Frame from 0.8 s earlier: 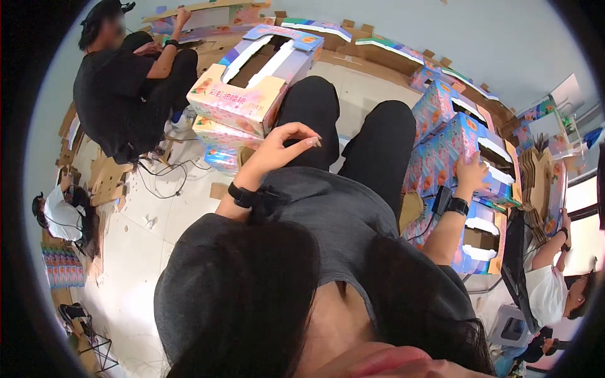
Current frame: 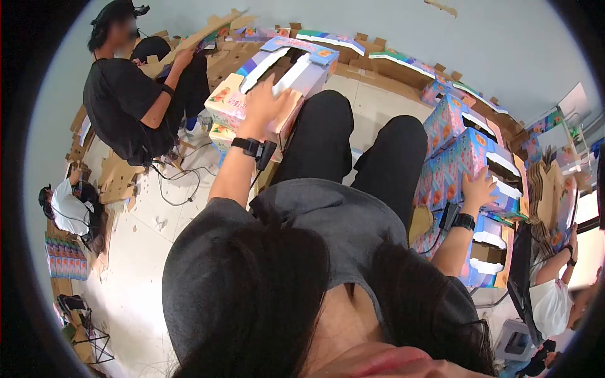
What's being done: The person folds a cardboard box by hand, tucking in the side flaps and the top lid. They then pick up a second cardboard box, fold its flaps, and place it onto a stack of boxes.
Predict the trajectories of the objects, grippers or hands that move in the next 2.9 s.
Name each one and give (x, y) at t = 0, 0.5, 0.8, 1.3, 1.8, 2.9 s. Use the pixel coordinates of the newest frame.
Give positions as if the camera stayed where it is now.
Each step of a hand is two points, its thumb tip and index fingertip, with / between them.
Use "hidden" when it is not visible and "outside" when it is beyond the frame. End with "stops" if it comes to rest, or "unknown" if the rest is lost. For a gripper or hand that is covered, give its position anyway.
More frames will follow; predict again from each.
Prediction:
colorful peach-print cardboard box: (274, 77) (275, 72) (290, 60) (379, 81) (387, 120) (389, 109)
left hand: (288, 90)/(271, 74) (282, 88)/(267, 86) (290, 99)/(276, 88) (347, 121)/(344, 93) (353, 134)/(354, 127) (380, 171)/(394, 148)

